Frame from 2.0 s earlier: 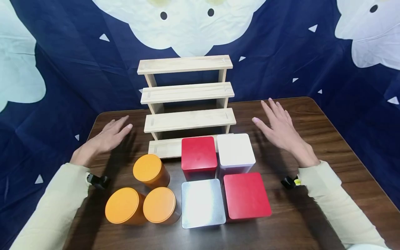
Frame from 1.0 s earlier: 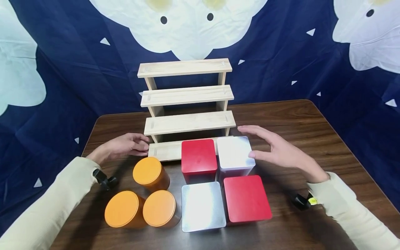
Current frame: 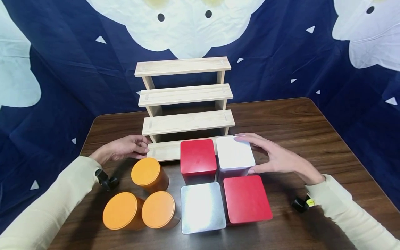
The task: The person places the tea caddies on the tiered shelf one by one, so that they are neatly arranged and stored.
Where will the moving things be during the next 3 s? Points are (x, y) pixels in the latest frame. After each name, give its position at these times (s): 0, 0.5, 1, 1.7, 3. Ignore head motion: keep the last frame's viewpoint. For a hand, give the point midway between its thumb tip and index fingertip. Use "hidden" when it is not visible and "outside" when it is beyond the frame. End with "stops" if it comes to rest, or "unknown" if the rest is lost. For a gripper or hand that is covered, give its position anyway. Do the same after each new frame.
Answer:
white square tea tin: (235, 158) (235, 158) (239, 156) (248, 138) (200, 60)
right hand: (237, 156) (238, 156) (245, 152) (258, 129) (206, 37)

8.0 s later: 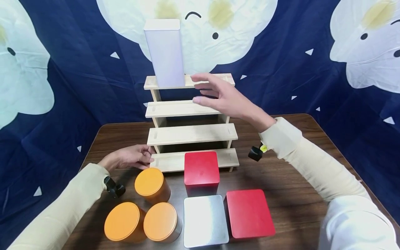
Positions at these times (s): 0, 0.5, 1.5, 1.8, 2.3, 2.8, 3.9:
red square tea tin: (202, 174) (202, 174) (202, 174) (202, 174) (201, 174) (201, 174) (210, 159)
right hand: (188, 87) (196, 121) (205, 163) (206, 168) (205, 169) (203, 170) (213, 152)

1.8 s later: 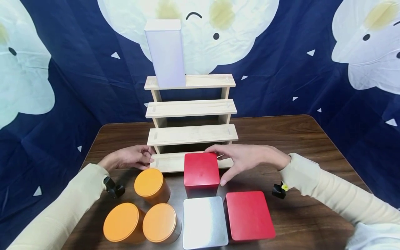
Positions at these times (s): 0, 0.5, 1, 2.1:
red square tea tin: (202, 174) (201, 175) (201, 175) (210, 160)
right hand: (206, 169) (205, 170) (203, 171) (213, 153)

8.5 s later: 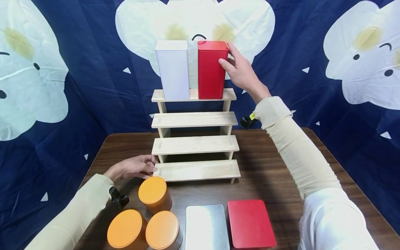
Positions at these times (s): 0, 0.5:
right hand: (218, 49) (226, 53)

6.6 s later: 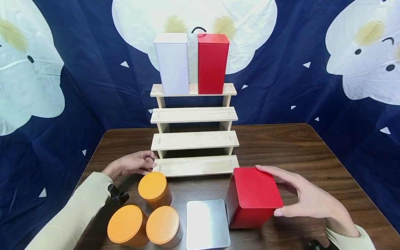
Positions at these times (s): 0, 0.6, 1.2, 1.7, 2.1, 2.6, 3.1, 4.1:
red square tea tin: (254, 197) (249, 181) (242, 168) (233, 160) (223, 150) (207, 135) (193, 118) (176, 104)
right hand: (263, 189) (258, 173) (250, 159) (241, 151) (230, 141) (213, 124) (198, 105) (181, 87)

